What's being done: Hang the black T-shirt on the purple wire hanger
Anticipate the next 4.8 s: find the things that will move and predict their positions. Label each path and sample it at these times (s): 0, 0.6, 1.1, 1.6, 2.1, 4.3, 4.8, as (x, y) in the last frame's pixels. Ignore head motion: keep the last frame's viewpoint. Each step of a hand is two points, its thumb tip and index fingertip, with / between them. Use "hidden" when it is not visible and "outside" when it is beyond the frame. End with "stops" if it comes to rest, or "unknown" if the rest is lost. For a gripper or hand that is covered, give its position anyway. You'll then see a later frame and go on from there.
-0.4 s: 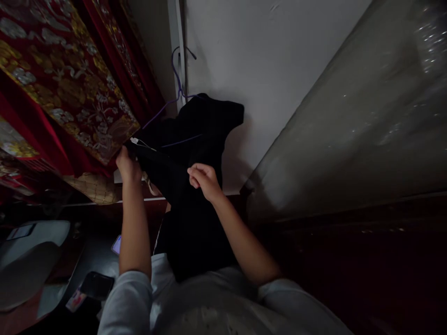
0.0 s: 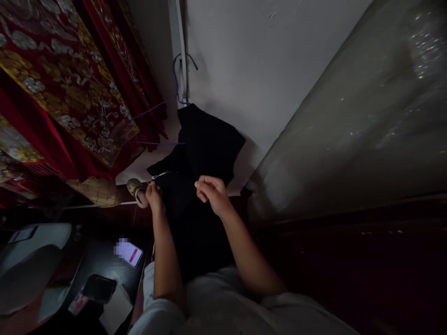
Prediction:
black T-shirt: (196, 169) (201, 170) (208, 184) (203, 198) (205, 208) (211, 169) (210, 161)
purple wire hanger: (176, 114) (176, 114) (176, 114) (176, 114) (176, 114) (183, 107) (184, 106)
left hand: (154, 177)/(156, 184) (164, 173)/(167, 176) (197, 179)/(211, 173) (183, 183)/(189, 182) (192, 196)/(189, 196) (153, 123)/(159, 111) (145, 132)/(147, 133)
right hand: (193, 183)/(201, 194) (197, 188)/(202, 182) (195, 208)/(189, 194) (212, 213)/(209, 212) (204, 209)/(201, 203) unknown

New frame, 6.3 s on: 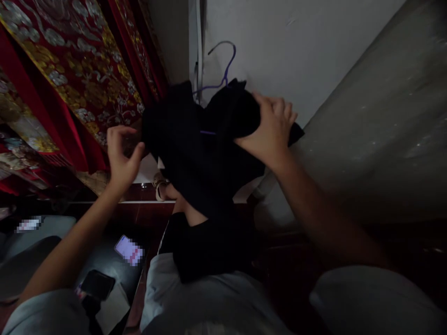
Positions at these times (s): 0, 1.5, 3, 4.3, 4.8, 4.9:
purple wire hanger: (222, 91) (211, 101) stops
left hand: (144, 145)/(138, 133) (191, 181)/(181, 162) (199, 195)/(199, 194) (198, 111)/(196, 112) unknown
right hand: (232, 136)/(254, 96) (211, 162)/(226, 137) (198, 187)/(198, 198) (202, 123)/(204, 140) (190, 165)/(188, 178) (198, 171)/(196, 184)

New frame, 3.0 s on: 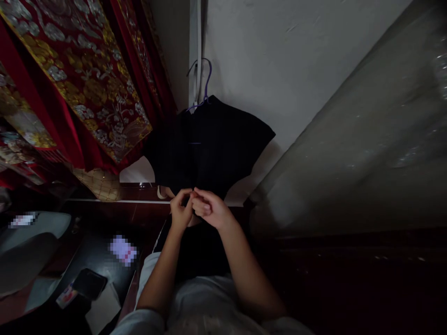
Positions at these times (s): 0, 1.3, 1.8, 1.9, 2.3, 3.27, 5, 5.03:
black T-shirt: (206, 156) (209, 162) (197, 156) (204, 163) (207, 176) (221, 183) (223, 166) (223, 165)
left hand: (194, 196)/(194, 194) (195, 112)/(193, 113) unknown
right hand: (193, 188)/(192, 198) (198, 124)/(200, 141) (186, 165)/(184, 178) (194, 172)/(191, 185) (235, 181)/(230, 189) (234, 131)/(247, 129) unknown

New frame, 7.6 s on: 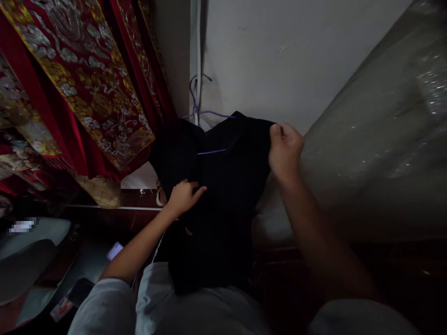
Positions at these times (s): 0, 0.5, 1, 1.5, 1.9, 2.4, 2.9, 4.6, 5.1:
black T-shirt: (215, 177) (204, 168) (203, 170) (206, 169) (200, 174) (204, 174) (200, 176) (206, 168) (214, 183)
left hand: (204, 188)/(197, 193) (193, 199)/(183, 186) (197, 202)/(197, 202) (204, 202)/(207, 201) (217, 202)/(218, 205) (206, 131)/(204, 132) (190, 133)/(192, 138) (177, 175)/(177, 173) (205, 169)/(208, 166)

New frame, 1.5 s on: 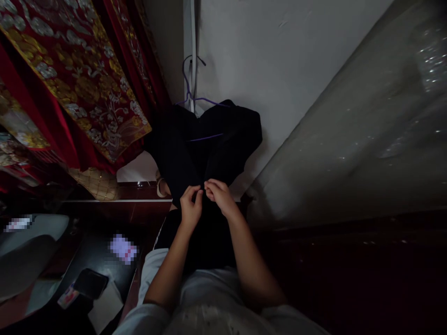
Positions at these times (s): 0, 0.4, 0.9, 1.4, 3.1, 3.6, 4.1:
black T-shirt: (203, 156) (196, 162) (200, 161) (197, 164) (202, 156) (211, 169) (217, 198)
left hand: (201, 190)/(204, 189) (214, 189)/(215, 192) (202, 115)/(199, 117) (185, 118)/(187, 124) (173, 164)/(173, 163) (202, 155)/(205, 152) unknown
right hand: (204, 183)/(207, 189) (208, 113)/(210, 118) (205, 107)/(208, 117) (191, 123)/(193, 128) (199, 173)/(202, 180) (183, 183)/(181, 178) (219, 168)/(213, 169)

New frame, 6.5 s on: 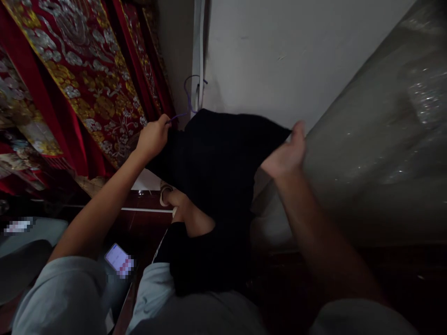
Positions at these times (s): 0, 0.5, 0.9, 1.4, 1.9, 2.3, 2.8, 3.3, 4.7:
black T-shirt: (217, 167) (174, 204) (175, 219) (208, 164) (208, 170) (197, 179) (199, 172) (198, 174) (208, 182)
purple wire hanger: (189, 114) (137, 153) (161, 170) (213, 106) (201, 118) (199, 127) stops
left hand: (168, 127)/(170, 127) (168, 143)/(161, 152) (180, 162)/(179, 157) (165, 163)/(172, 148) (196, 200)/(190, 206) (147, 189)/(141, 171) (205, 216)/(201, 201) (203, 214)/(189, 199) (205, 222)/(203, 220)
right hand: (292, 116)/(244, 126) (196, 169)/(191, 142) (203, 170)/(196, 153) (242, 148)/(251, 122) (229, 157)/(239, 120) (197, 204)/(190, 196) (199, 207)/(203, 200) (203, 203)/(201, 205) (218, 140)/(218, 144)

